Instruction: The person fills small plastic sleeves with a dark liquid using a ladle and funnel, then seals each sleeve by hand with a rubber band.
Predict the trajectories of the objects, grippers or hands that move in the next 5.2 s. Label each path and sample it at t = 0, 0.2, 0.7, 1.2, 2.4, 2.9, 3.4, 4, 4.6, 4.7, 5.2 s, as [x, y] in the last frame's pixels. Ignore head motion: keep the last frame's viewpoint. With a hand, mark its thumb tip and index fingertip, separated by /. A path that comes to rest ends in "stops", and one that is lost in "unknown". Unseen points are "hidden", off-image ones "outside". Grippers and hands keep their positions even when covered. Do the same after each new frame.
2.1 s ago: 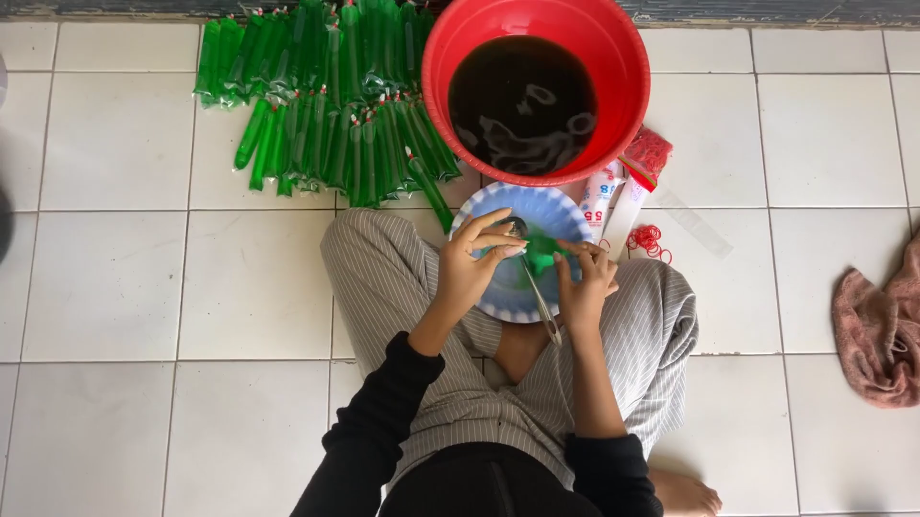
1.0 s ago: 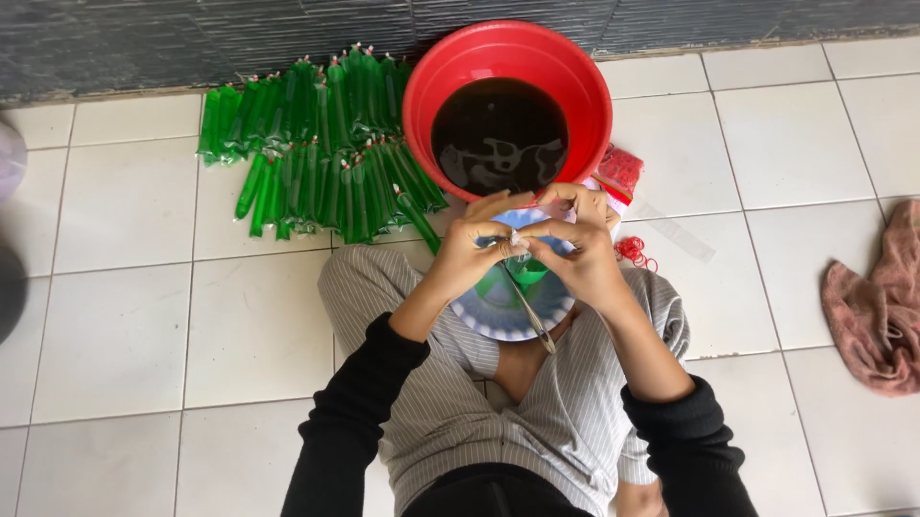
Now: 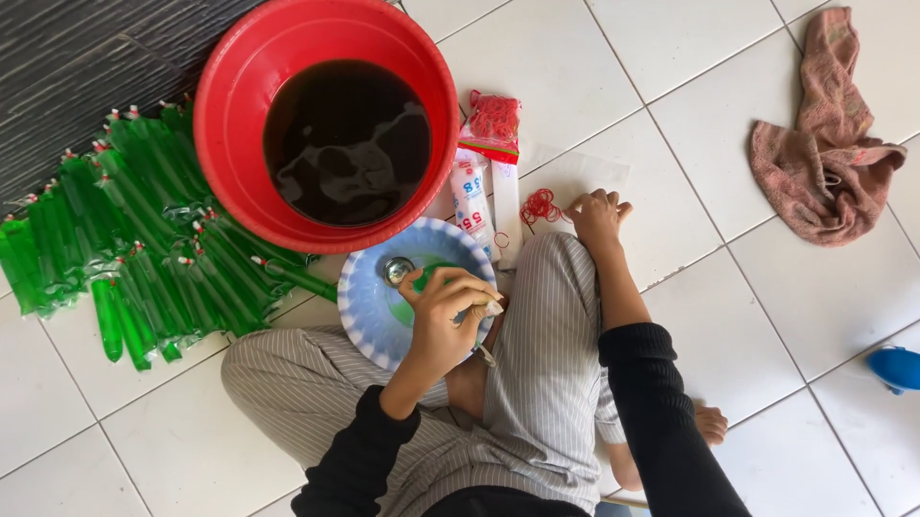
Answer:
sleeve of green liquid: [457, 299] [459, 303] [362, 391] [315, 470] outside outside [384, 430] [312, 319] [360, 351] [357, 354] [372, 350]
red rubber band: [566, 214] [566, 204] [386, 371] [370, 381] hidden hidden [314, 330] hidden hidden hidden hidden
left hand: [500, 298]/[495, 308] [497, 296]/[490, 305] [380, 372]/[380, 383] [319, 430]/[309, 432] outside outside [253, 460]/[237, 447] [282, 308]/[291, 311] [356, 316]/[357, 324] [355, 310]/[355, 318] [334, 330]/[333, 335]
right hand: [568, 213]/[573, 210] [567, 199]/[570, 196] [398, 359]/[387, 367] [445, 291]/[455, 308] [329, 446]/[322, 453] [358, 394]/[358, 373] [299, 389]/[297, 349] [293, 326]/[313, 323] [350, 386]/[367, 398] [357, 378]/[371, 388] [386, 332]/[366, 318]

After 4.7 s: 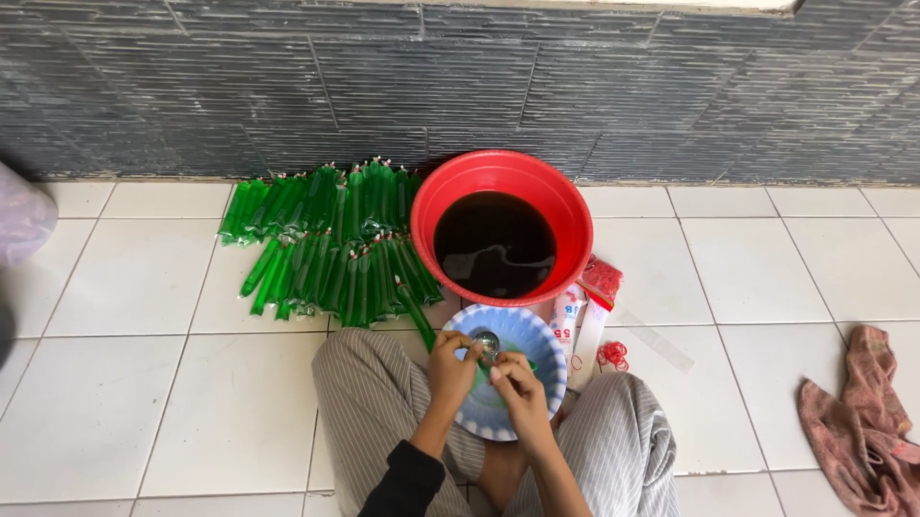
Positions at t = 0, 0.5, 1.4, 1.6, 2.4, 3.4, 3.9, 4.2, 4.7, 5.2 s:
sleeve of green liquid: [479, 368] [493, 369] [491, 371] [490, 370] [493, 374] [492, 361] [471, 362] [474, 371] [465, 395] [411, 335]
red rubber band: hidden hidden hidden hidden hidden [491, 322] [480, 323] [481, 338] [481, 350] [413, 285]
left hand: [480, 343]/[475, 350] [479, 339]/[471, 344] [491, 348]/[488, 353] [498, 357]/[494, 359] [486, 335]/[491, 346] [485, 316]/[482, 304] [480, 322]/[465, 296] [483, 329]/[472, 301] [465, 334]/[477, 326] [414, 348]/[412, 332]
right hand: [493, 371]/[492, 388] [515, 359]/[499, 345] [492, 367]/[494, 366] [496, 361]/[502, 360] [493, 363]/[493, 352] [502, 344]/[526, 295] [484, 334]/[478, 317] [485, 337]/[481, 331] [482, 340]/[483, 349] [449, 312]/[447, 302]

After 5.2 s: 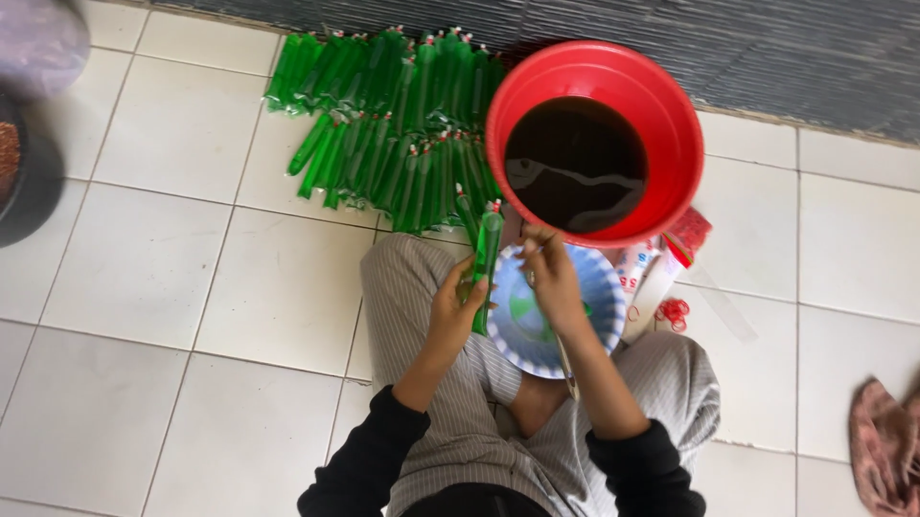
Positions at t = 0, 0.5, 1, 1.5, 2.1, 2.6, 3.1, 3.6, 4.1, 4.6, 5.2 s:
sleeve of green liquid: [486, 267] [430, 163] [425, 152] [426, 173] hidden hidden hidden hidden hidden hidden hidden
clear plastic sleeve: [724, 307] [724, 307] [724, 307] [724, 307] [724, 307] [748, 309] [639, 284] [548, 309] [573, 324] stops
green plastic funnel: [581, 312] [581, 312] [581, 312] [581, 312] [581, 312] [581, 312] [581, 312] [596, 288] [621, 306] [627, 306] [609, 303]
red rubber band: [494, 207] [435, 129] [430, 122] hidden hidden hidden hidden hidden hidden hidden hidden
left hand: [486, 280]/[481, 258] [430, 196]/[422, 183] [427, 186]/[417, 173] [535, 277]/[537, 254] [665, 328]/[661, 310] [688, 311]/[695, 297] [639, 280]/[644, 277] [554, 303]/[540, 277] [582, 321]/[572, 296] [576, 314]/[572, 295] [591, 336]/[581, 283]
right hand: [529, 246]/[527, 232] [439, 198]/[443, 173] [441, 193]/[434, 174] [551, 272]/[551, 257] [675, 295]/[687, 287] [706, 275]/[703, 278] [630, 294]/[636, 284] [597, 314]/[608, 311] [622, 346]/[630, 346] [630, 341]/[638, 346] [614, 337]/[616, 343]

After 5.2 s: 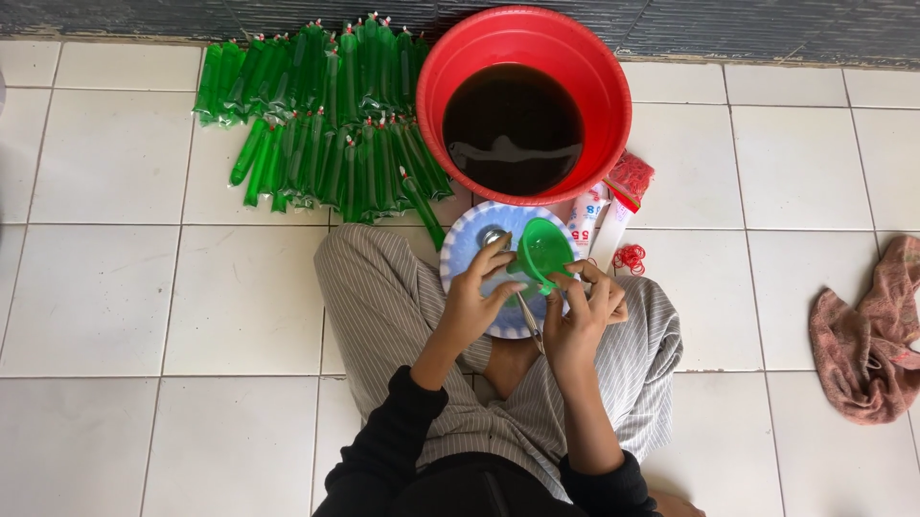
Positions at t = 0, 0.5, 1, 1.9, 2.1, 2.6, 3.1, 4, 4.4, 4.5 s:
clear plastic sleeve: [509, 276] [493, 280] [443, 256] [464, 247] [472, 252] [497, 244] [507, 245] [487, 196] stops
green plastic funnel: [543, 251] [509, 242] [449, 223] [482, 227] [487, 227] [510, 210] [517, 196] [508, 159] [490, 149] [481, 150]
metal ladle: [523, 304] [523, 304] [533, 258] [546, 172] [544, 177] [561, 197] [565, 232] [553, 171] [551, 182] [561, 174]
left hand: [525, 283]/[507, 234] [499, 267]/[492, 224] [455, 254]/[420, 201] [470, 249]/[470, 204] [478, 249]/[475, 203] [502, 232]/[491, 181] [510, 221]/[499, 168] [485, 180]/[497, 128] [478, 177]/[473, 118] [474, 179]/[462, 123]
right hand: [548, 280]/[551, 285] [544, 262]/[557, 250] [555, 286]/[560, 287] [564, 178]/[563, 178] [563, 179]/[565, 178] [593, 201]/[596, 199] [604, 270]/[604, 261] [574, 181]/[577, 178] [573, 181]/[581, 182] [589, 175]/[597, 176]

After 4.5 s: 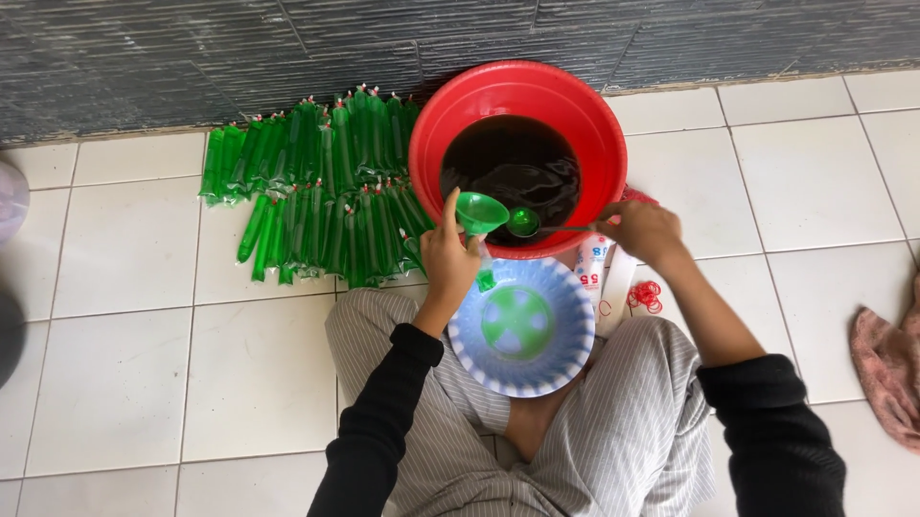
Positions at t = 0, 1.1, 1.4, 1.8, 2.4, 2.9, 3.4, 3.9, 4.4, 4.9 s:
clear plastic sleeve: [484, 269] [516, 308] [482, 292] [476, 270] [487, 281] [492, 284] [502, 290] [489, 275] [492, 269] [489, 283]
green plastic funnel: [479, 214] [513, 245] [500, 233] [487, 221] [494, 234] [504, 237] [503, 235] [489, 235] [484, 231] [497, 237]
metal ladle: [563, 227] [577, 340] [595, 259] [566, 230] [566, 211] [568, 265] [561, 292] [582, 214] [567, 221] [593, 222]
left hand: [474, 241]/[457, 192] [522, 269]/[493, 215] [491, 260]/[483, 207] [483, 246]/[465, 192] [486, 255]/[477, 210] [506, 261]/[485, 212] [518, 264]/[486, 205] [499, 254]/[471, 205] [491, 253]/[467, 207] [507, 261]/[479, 210]
right hand: [593, 225]/[601, 223] [632, 332]/[622, 324] [637, 291]/[632, 274] [597, 241]/[591, 235] [607, 213]/[608, 207] [629, 256]/[628, 245] [618, 308]/[621, 298] [606, 234]/[613, 236] [592, 222]/[599, 228] [652, 221]/[653, 217]

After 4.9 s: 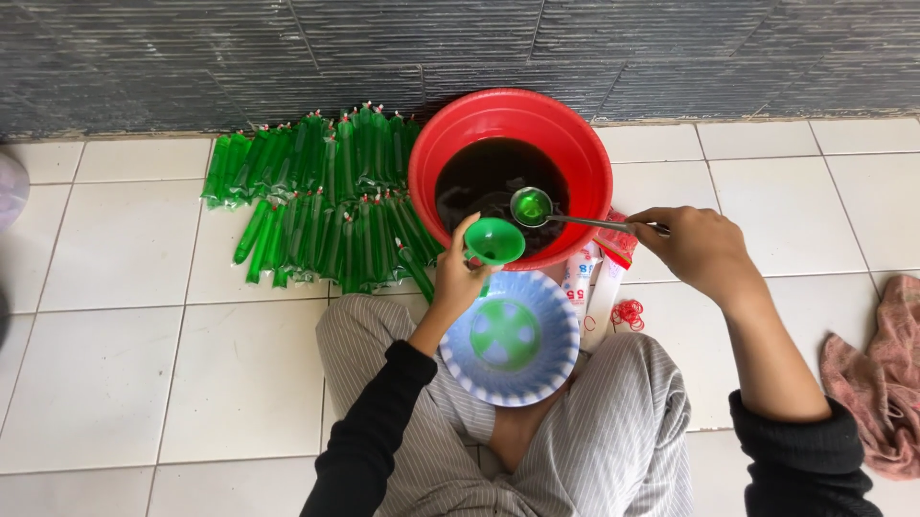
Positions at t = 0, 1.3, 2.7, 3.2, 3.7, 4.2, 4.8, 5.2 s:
clear plastic sleeve: [483, 284] [492, 275] [495, 301] [504, 301] [503, 302] [496, 302] [493, 306] [503, 321]
green plastic funnel: [493, 241] [497, 234] [508, 253] [517, 253] [516, 253] [502, 252] [490, 259] [500, 281]
metal ladle: [582, 220] [557, 233] [588, 246] [589, 249] [593, 244] [597, 234] [556, 254] [548, 265]
left hand: [501, 265]/[477, 215] [506, 259]/[484, 203] [517, 278]/[496, 225] [524, 278]/[501, 220] [523, 278]/[501, 222] [510, 281]/[489, 226] [503, 284]/[471, 226] [504, 294]/[483, 246]
right hand: [636, 229]/[637, 227] [584, 260]/[582, 256] [646, 251]/[652, 253] [654, 260]/[658, 258] [657, 255]/[661, 252] [661, 242]/[666, 254] [582, 311]/[573, 282] [571, 336]/[566, 306]

